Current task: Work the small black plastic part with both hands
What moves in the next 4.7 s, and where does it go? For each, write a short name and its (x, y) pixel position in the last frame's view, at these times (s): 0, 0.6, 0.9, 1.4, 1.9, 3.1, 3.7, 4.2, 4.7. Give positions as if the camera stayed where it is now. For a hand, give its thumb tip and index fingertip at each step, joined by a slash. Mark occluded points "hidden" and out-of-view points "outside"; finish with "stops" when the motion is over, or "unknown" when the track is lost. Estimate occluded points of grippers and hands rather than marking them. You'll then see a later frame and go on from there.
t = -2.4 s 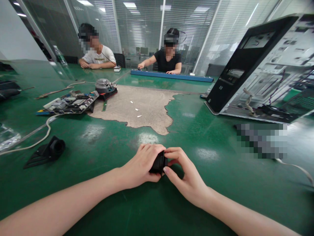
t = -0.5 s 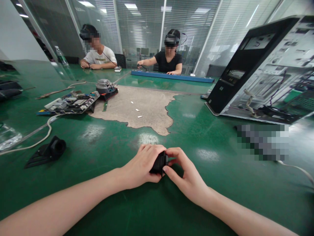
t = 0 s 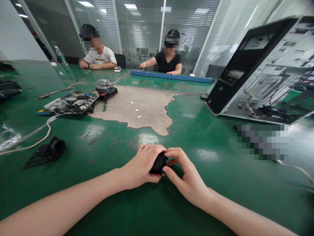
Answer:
black plastic housing with threaded neck: (158, 163) (158, 163) (157, 164) (157, 164) (157, 164) (158, 163) (151, 151) (158, 167) (157, 163)
left hand: (159, 172)/(168, 152) (160, 173)/(168, 153) (160, 173)/(168, 153) (159, 173)/(168, 152) (159, 172)/(168, 152) (159, 173)/(169, 153) (156, 160)/(156, 141) (159, 175)/(170, 155) (159, 173)/(166, 152)
right hand: (167, 167)/(165, 158) (166, 168)/(165, 157) (166, 167)/(165, 158) (166, 167)/(164, 157) (166, 167)/(164, 156) (167, 170)/(166, 159) (166, 171)/(167, 152) (164, 173)/(172, 152) (170, 163)/(167, 151)

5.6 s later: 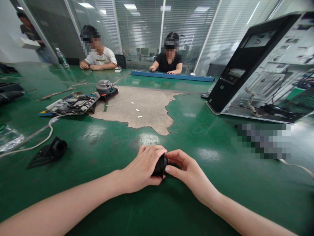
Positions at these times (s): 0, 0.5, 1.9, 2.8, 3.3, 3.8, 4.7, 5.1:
right hand: (165, 168)/(166, 157) (165, 169)/(165, 158) (167, 163)/(165, 158) (169, 166)/(170, 159) (170, 164)/(170, 158) (170, 163)/(171, 158) (169, 169)/(171, 161) (170, 164)/(170, 159)

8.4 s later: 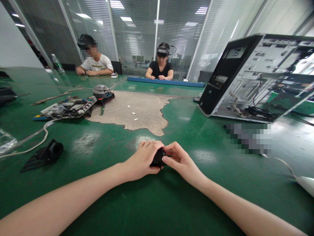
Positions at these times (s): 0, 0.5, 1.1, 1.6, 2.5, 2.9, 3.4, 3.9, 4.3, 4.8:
right hand: (164, 158)/(166, 153) (164, 158)/(166, 153) (163, 156)/(166, 152) (164, 155)/(166, 152) (163, 165)/(167, 153) (163, 159)/(164, 151) (163, 157)/(165, 152) (165, 156)/(166, 153) (163, 163)/(167, 153) (163, 164)/(166, 152)

